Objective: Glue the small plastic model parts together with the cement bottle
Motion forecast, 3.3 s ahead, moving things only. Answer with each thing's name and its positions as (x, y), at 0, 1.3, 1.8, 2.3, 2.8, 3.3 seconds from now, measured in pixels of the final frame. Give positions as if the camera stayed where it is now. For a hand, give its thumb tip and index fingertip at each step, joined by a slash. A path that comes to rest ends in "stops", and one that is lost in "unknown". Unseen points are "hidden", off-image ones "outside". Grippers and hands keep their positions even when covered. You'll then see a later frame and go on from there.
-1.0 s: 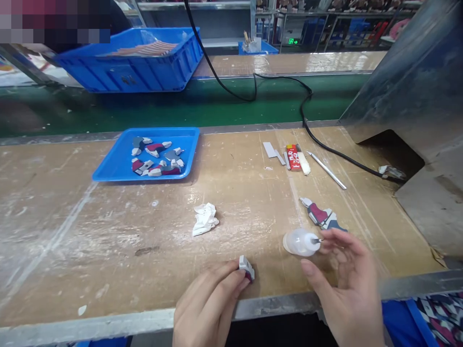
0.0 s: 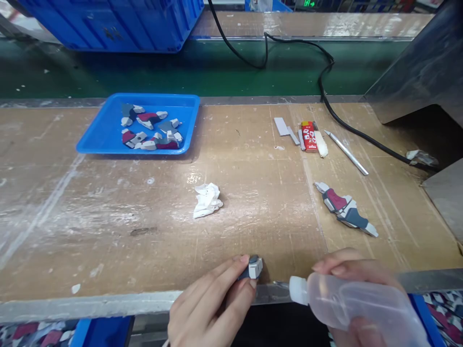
translucent cement bottle: (358, 307) (369, 303) (363, 317) (352, 316) (339, 314) (334, 310)
blue-grey, maroon and white model part: (252, 268) (253, 270) (264, 272) (261, 268) stops
left hand: (235, 293)/(253, 287) (241, 290)/(255, 291) (256, 287)/(263, 282) (254, 281)/(254, 287) (253, 275)/(255, 285) (250, 274)/(254, 282)
right hand: (363, 317)/(336, 281) (404, 332)/(344, 277) (373, 327)/(349, 287) unknown

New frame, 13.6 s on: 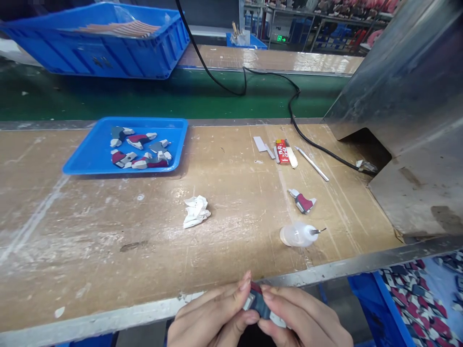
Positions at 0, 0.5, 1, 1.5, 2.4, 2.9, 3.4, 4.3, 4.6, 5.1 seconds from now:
translucent cement bottle: (299, 235) (299, 235) (295, 241) (328, 250) (315, 261) (289, 261) (283, 263) (316, 271) (318, 276) (310, 273)
blue-grey, maroon and white model part: (259, 304) (225, 273) (220, 255) (223, 245) (232, 250) (237, 253) (237, 255) (248, 266) (248, 261) (248, 260)
right hand: (270, 312)/(263, 303) (298, 279)/(307, 276) (284, 250)/(285, 226) (334, 263)/(316, 239) (309, 266)/(304, 251) (276, 272)/(284, 252) (277, 263)/(282, 250) (304, 264)/(306, 253) (299, 270)/(302, 260) (278, 271)/(293, 256)

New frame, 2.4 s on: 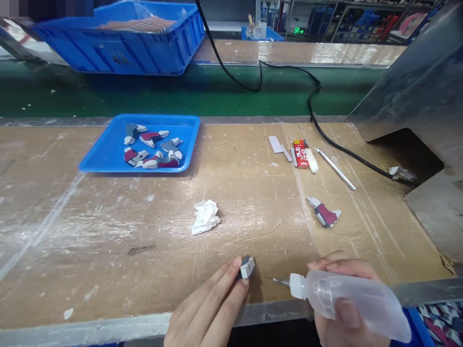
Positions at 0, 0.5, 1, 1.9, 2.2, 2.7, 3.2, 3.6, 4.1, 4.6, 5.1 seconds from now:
translucent cement bottle: (351, 300) (319, 301) (311, 300) (352, 314) (355, 322) (342, 317) (336, 318) (342, 324) (361, 337) (361, 335) (342, 334)
blue-grey, maroon and white model part: (243, 264) (248, 269) (249, 271) (261, 287) (261, 281) (261, 279) (258, 275) (258, 275) (253, 267) (258, 261) (260, 266)
right hand: (338, 300)/(330, 278) (298, 306)/(307, 278) (300, 294)/(303, 274) (333, 298)/(333, 281) (326, 305)/(328, 290) (299, 302)/(317, 285) (298, 302)/(313, 290) (306, 302)/(320, 290) (330, 316)/(346, 292) (335, 318)/(347, 294) (305, 313)/(331, 293)

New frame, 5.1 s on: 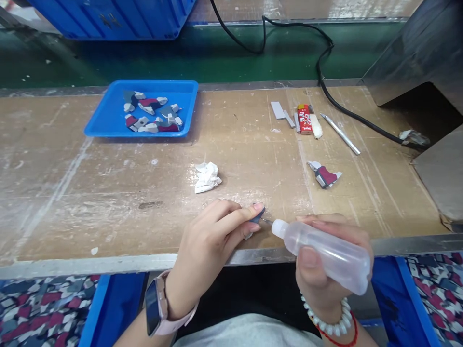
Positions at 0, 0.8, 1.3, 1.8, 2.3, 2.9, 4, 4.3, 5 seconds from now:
translucent cement bottle: (324, 253) (312, 258) (309, 267) (394, 240) (342, 198) (334, 202) stops
left hand: (252, 224)/(260, 210) (256, 223)/(261, 211) (256, 223)/(261, 211) (256, 223)/(265, 205) (260, 222)/(257, 218) (259, 221)/(256, 217) (259, 228)/(259, 220) (261, 226)/(259, 218) (259, 225)/(256, 221)
right hand: (293, 245)/(318, 229) (273, 248)/(310, 233) (266, 257)/(301, 242) (388, 248)/(407, 227) (317, 203)/(352, 183) (259, 234)/(267, 221) (249, 212)/(260, 229) (251, 213)/(261, 231) (247, 212)/(255, 225)

